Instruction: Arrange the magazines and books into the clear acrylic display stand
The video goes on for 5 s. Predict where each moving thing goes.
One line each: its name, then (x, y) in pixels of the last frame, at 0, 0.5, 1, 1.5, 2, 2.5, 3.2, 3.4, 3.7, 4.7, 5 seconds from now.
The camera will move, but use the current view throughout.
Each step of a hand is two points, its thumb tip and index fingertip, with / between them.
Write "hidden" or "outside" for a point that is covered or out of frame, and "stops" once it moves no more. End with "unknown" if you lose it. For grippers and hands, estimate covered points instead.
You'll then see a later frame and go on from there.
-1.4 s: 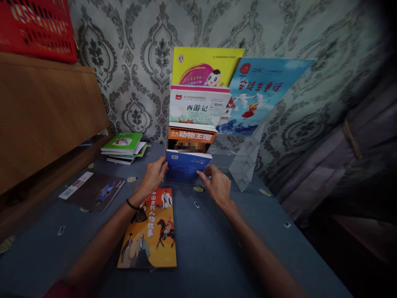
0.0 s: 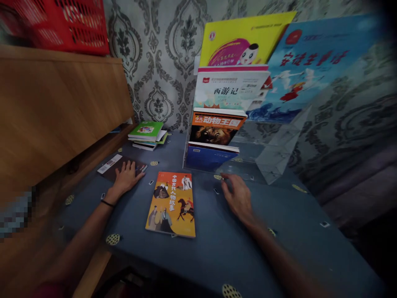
glossy blue-purple book with gold title: (121, 170) (120, 168) (109, 162) (76, 184) (89, 176) (147, 192) (164, 208) (159, 216) (161, 216) (144, 205) (136, 201)
left hand: (142, 172)/(134, 163) (135, 173)/(138, 166) (112, 164)/(111, 148) (67, 205)/(73, 196) (76, 188)/(72, 181) (124, 191)/(118, 177) (149, 179)/(152, 170) (155, 180)/(157, 178) (159, 179)/(160, 179) (164, 172)/(165, 172) (157, 170)/(157, 171)
right hand: (222, 180)/(218, 176) (203, 192)/(198, 190) (205, 191)/(199, 190) (202, 193)/(199, 190) (183, 201)/(179, 199) (187, 198)/(181, 188) (190, 203)/(187, 204) (182, 225)/(180, 228) (182, 228)/(178, 229) (182, 217)/(177, 215) (180, 200)/(177, 198)

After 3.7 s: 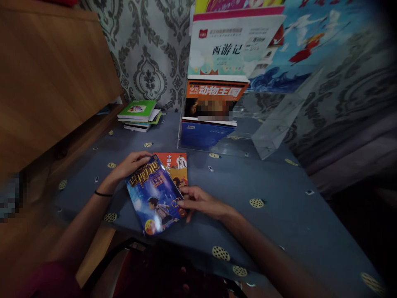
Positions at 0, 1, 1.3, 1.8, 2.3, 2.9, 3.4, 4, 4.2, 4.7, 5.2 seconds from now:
glossy blue-purple book with gold title: (154, 194) (137, 185) (130, 182) (123, 181) (128, 177) stops
left hand: (153, 159)/(155, 160) (159, 153)/(159, 153) (151, 151)/(152, 153) (144, 152)/(147, 151) (144, 150)/(148, 150) (148, 157)/(157, 155) (146, 158)/(156, 155) (155, 160)/(163, 158) (163, 161)/(176, 157) (177, 172)/(190, 171) (174, 199)/(191, 200)
right hand: (176, 204)/(173, 205) (177, 194)/(172, 193) (175, 179)/(172, 177) (169, 175)/(169, 161) (154, 172)/(151, 162) (156, 166)/(154, 155) (172, 166)/(170, 157) (183, 158)/(179, 154) (187, 156)/(180, 152) stops

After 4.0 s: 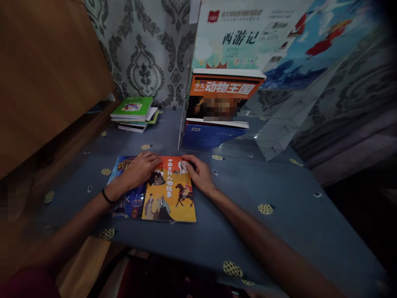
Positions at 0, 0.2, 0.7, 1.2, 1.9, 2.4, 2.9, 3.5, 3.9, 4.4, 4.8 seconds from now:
orange book with historical figures: (169, 188) (169, 188) (169, 188) (169, 188) (170, 186) (176, 184) (177, 184) (178, 185) stops
left hand: (154, 165)/(163, 163) (163, 166)/(176, 161) (179, 179)/(194, 177) (178, 210)/(197, 210) (143, 205)/(155, 195) (172, 214)/(178, 205) (176, 199)/(176, 202) (173, 193)/(175, 194) (194, 194)/(198, 188) (211, 225)/(223, 216) (180, 194)/(183, 172)
right hand: (185, 163)/(180, 157) (189, 160)/(182, 156) (188, 157)/(183, 155) (187, 158)/(182, 156) (184, 170)/(180, 164) (176, 166)/(169, 158) (180, 189)/(170, 179) (188, 175)/(185, 162) (196, 164)/(191, 158) (202, 164)/(195, 163) (199, 172)/(199, 168)

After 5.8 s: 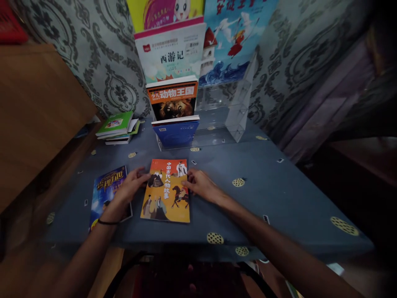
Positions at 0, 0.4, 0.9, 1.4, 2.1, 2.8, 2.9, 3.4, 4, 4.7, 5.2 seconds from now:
orange book with historical figures: (167, 190) (168, 186) (166, 192) (172, 189) (136, 194) (170, 199) (171, 198) (170, 199) (170, 197) (168, 190) (164, 183)
left hand: (153, 174)/(149, 169) (155, 170)/(155, 170) (154, 163)/(169, 169) (168, 173)/(165, 165) (142, 167)/(150, 171) (182, 194)/(182, 174) (184, 195)/(182, 175) (178, 187)/(174, 171) (156, 173)/(149, 164) (144, 154)/(151, 161) (144, 173)/(151, 171)
right hand: (182, 183)/(184, 181) (179, 178)/(183, 172) (172, 178)/(165, 179) (180, 170)/(174, 175) (141, 185)/(148, 184) (176, 175)/(171, 180) (173, 177)/(172, 181) (173, 181)/(173, 182) (177, 180)/(175, 180) (174, 146)/(173, 156) (179, 164)/(171, 165)

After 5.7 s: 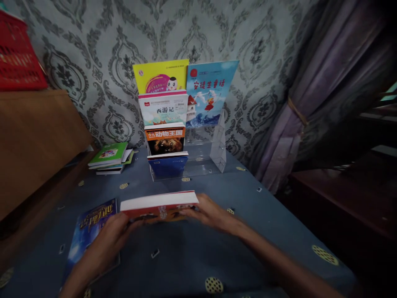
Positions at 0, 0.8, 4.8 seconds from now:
orange book with historical figures: (160, 209) (173, 165) (174, 210)
left hand: (142, 217)/(138, 224) (155, 171)/(154, 169) (164, 213)/(167, 202)
right hand: (178, 211)/(168, 207) (182, 169)/(178, 166) (186, 217)/(177, 208)

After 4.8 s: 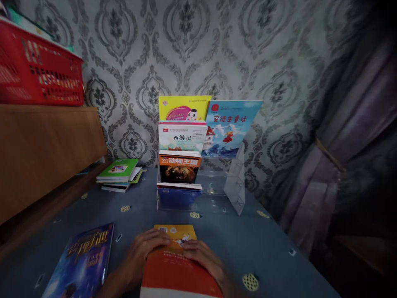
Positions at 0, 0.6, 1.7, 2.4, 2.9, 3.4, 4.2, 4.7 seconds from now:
orange book with historical figures: (177, 261) (181, 228) (177, 207) (185, 179) (178, 187) (177, 191) stops
left hand: (164, 262)/(170, 246) (172, 229)/(167, 210) (164, 212)/(165, 207) (172, 181)/(168, 172) (169, 188)/(167, 183) (165, 188)/(159, 185) (165, 187)/(163, 183) (164, 188)/(160, 186)
right hand: (193, 279)/(181, 258) (200, 225)/(190, 225) (185, 213)/(182, 209) (193, 185)/(190, 176) (189, 190)/(186, 182) (191, 189)/(195, 191) stops

